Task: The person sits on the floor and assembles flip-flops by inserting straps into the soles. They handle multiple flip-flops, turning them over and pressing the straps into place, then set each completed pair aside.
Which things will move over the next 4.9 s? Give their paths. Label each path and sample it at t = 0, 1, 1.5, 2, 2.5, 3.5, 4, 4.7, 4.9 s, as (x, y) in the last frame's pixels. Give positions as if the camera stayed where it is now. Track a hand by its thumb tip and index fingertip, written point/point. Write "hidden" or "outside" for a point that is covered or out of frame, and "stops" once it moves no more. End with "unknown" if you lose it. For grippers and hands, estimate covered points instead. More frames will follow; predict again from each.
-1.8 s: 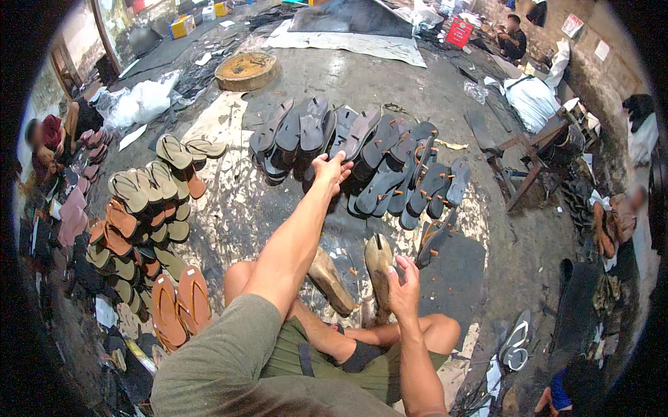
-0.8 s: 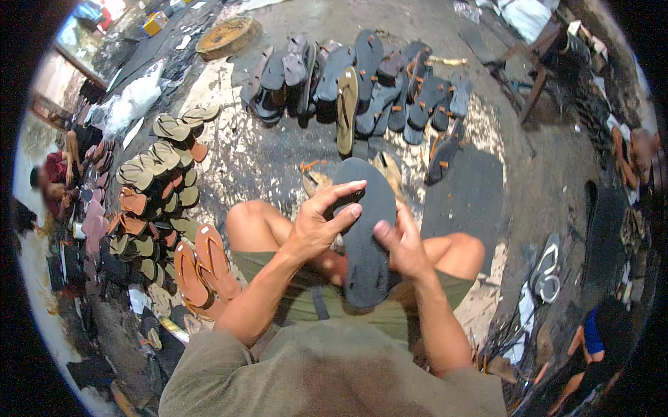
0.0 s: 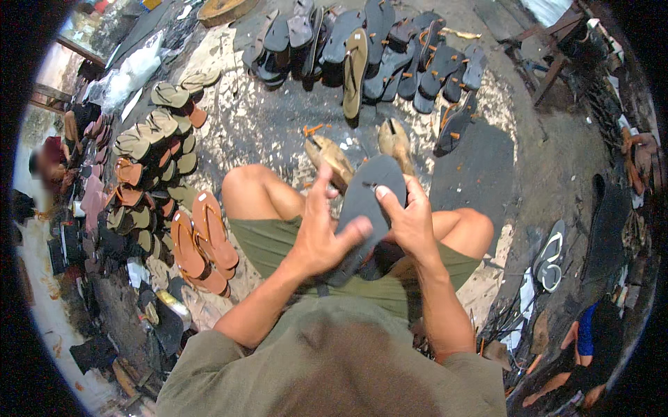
olive flip-flop with dark sole: (365, 217) (305, 160) (300, 157) (324, 246) (321, 217) (327, 231) (338, 161) (262, 134) (243, 116)
wooden shoe last: (396, 144) (336, 175) (315, 173) (300, 266) (336, 268) (318, 250) (313, 204) (322, 147) (293, 130)
left hand: (368, 238)/(340, 175) (288, 179)/(300, 154) (328, 182)/(283, 146) (272, 293)/(275, 240) (348, 305)/(324, 234) (325, 294)/(280, 199) (290, 194)/(308, 150) (281, 174)/(266, 133) (231, 114)/(262, 106)
right hand: (377, 191)/(379, 179) (343, 231)/(368, 191) (318, 237)/(343, 192) (356, 279)/(339, 298) (394, 182)/(349, 189) (349, 181)/(321, 184) (359, 238)/(338, 194) (324, 206)/(361, 149) (310, 166)/(321, 150)

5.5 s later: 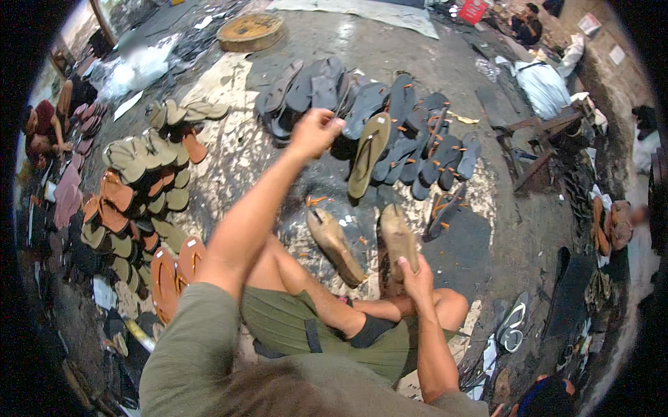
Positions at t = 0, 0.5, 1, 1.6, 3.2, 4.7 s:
olive flip-flop with dark sole: (368, 154) (362, 202) (369, 324) (361, 331) (339, 267) (347, 345)
wooden shoe last: (399, 242) (394, 244) (394, 244) (394, 244) (341, 269) (353, 355)
left hand: (332, 121)/(317, 112) (342, 200)/(341, 168) (354, 304)/(365, 281) (348, 294)/(332, 260) (328, 255)/(293, 209) (303, 339)/(316, 332)
right hand: (401, 257)/(410, 248) (413, 236)/(412, 223) (378, 285)/(367, 271) (362, 300)/(362, 284) (335, 315)/(368, 284) (409, 285)/(347, 284)

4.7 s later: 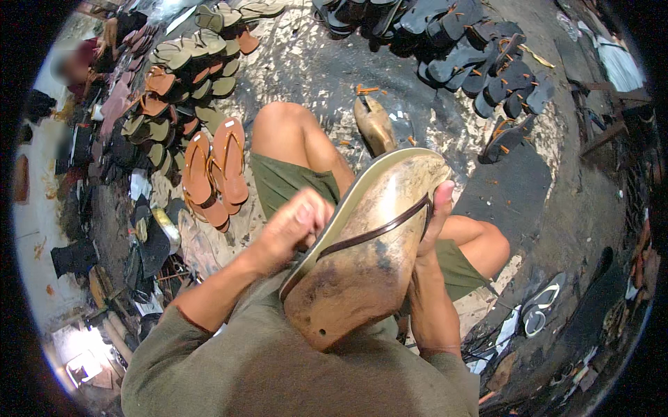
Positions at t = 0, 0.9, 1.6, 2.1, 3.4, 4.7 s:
olive flip-flop with dark sole: (350, 208) (351, 199) (390, 118) (330, 76) (206, 28) (206, 28)
olive flip-flop with dark sole: outside outside outside outside outside (377, 160)
wooden shoe last: (365, 255) (365, 212) (365, 135) (363, 90) (434, 131) (434, 131)
left hand: (308, 206)/(331, 212) (354, 262)/(324, 149) (372, 173)/(356, 119) (318, 82)/(333, 74) (405, 19)/(411, 16) (368, 216)/(363, 145)
right hand: (454, 182)/(383, 165) (429, 152)/(386, 140) (393, 187)/(402, 152) (365, 142)/(404, 109) (471, 143)/(472, 134) (398, 152)/(399, 139)

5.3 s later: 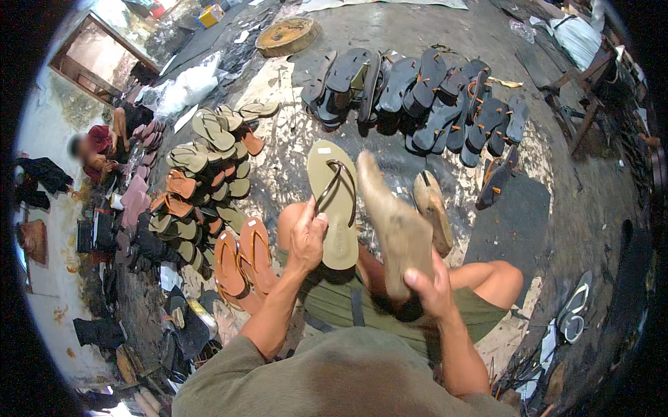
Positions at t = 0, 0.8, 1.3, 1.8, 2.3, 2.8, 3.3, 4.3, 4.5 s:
olive flip-flop with dark sole: (334, 204) (318, 205) (363, 239) (379, 275) (367, 287) (360, 275) (351, 268) (370, 191) (324, 183)
wooden shoe last: (397, 229) (355, 235) (368, 266) (395, 309) (390, 316) (383, 310) (376, 278) (360, 204) (358, 193)
left hand: (323, 216)/(322, 201) (270, 156)/(309, 129) (385, 292)/(346, 241) (387, 350)/(379, 289) (342, 312)/(367, 323) (331, 323)/(336, 331) (362, 325)/(331, 228) (369, 255)/(347, 202) (321, 211)/(309, 181)
right hand: (406, 273)/(408, 241) (367, 289)/(391, 248) (379, 269)/(393, 226) (448, 244)/(408, 235) (438, 236)/(393, 235) (414, 235)/(385, 227) (425, 220)/(391, 202) (372, 248)/(399, 209) (354, 250)/(392, 201)

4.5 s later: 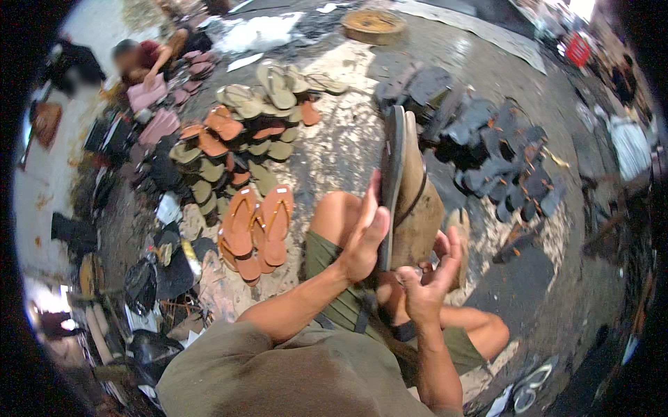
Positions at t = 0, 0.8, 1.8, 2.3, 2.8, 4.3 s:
olive flip-flop with dark sole: (392, 188) (275, 87) stops
olive flip-flop with dark sole: (428, 83) (437, 87) (429, 279) (424, 308) (420, 304) (409, 205)
wooden shoe last: (415, 208) (433, 229) (433, 229) (433, 229) (433, 229) (404, 225)
left hand: (385, 214)/(372, 178) (417, 97)/(413, 95) (426, 258)/(430, 244) (412, 289)/(421, 284) (412, 286)/(421, 262) (356, 122)/(395, 122)
right hand: (394, 260)/(440, 227) (438, 251)/(456, 238) (420, 275)/(433, 255) (421, 295)/(425, 275) (423, 291)/(424, 276) (397, 285)/(427, 261)

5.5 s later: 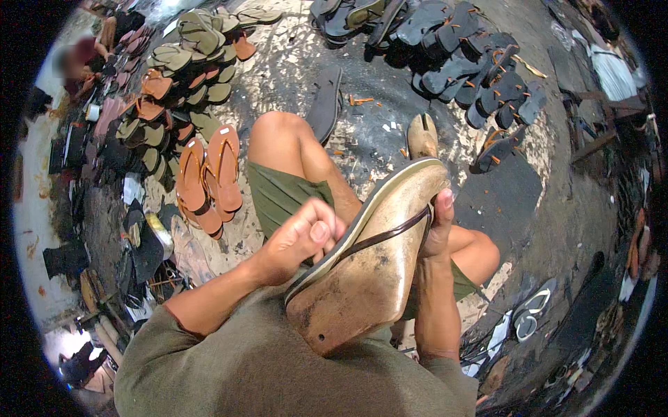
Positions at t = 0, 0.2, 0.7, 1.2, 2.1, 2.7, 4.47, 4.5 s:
olive flip-flop with dark sole: (360, 219) (349, 224) (353, 212) (399, 129) (373, 133) (196, 34) (200, 31) (200, 31)
flip-flop with dark sole: (326, 104) (326, 104) (326, 104) (326, 104) (326, 104) (326, 104) (365, 231) (366, 232)
wooden shoe last: (371, 266) (364, 264) (368, 257) (338, 172) (350, 136) (354, 124) (405, 154) (405, 154)
left hand: (332, 232)/(345, 232) (318, 236)/(344, 254) (327, 242)/(320, 182) (283, 157)/(334, 74) (360, 206)/(339, 131) (198, 40)/(226, 32) (365, 213)/(382, 200) (367, 214)/(383, 201)
right hand: (450, 190)/(401, 171) (440, 184)/(390, 166) (423, 160)/(388, 153) (406, 227)/(311, 216) (372, 189)/(397, 159) (354, 157)/(367, 142) (388, 209)/(386, 195) (388, 209)/(386, 194)

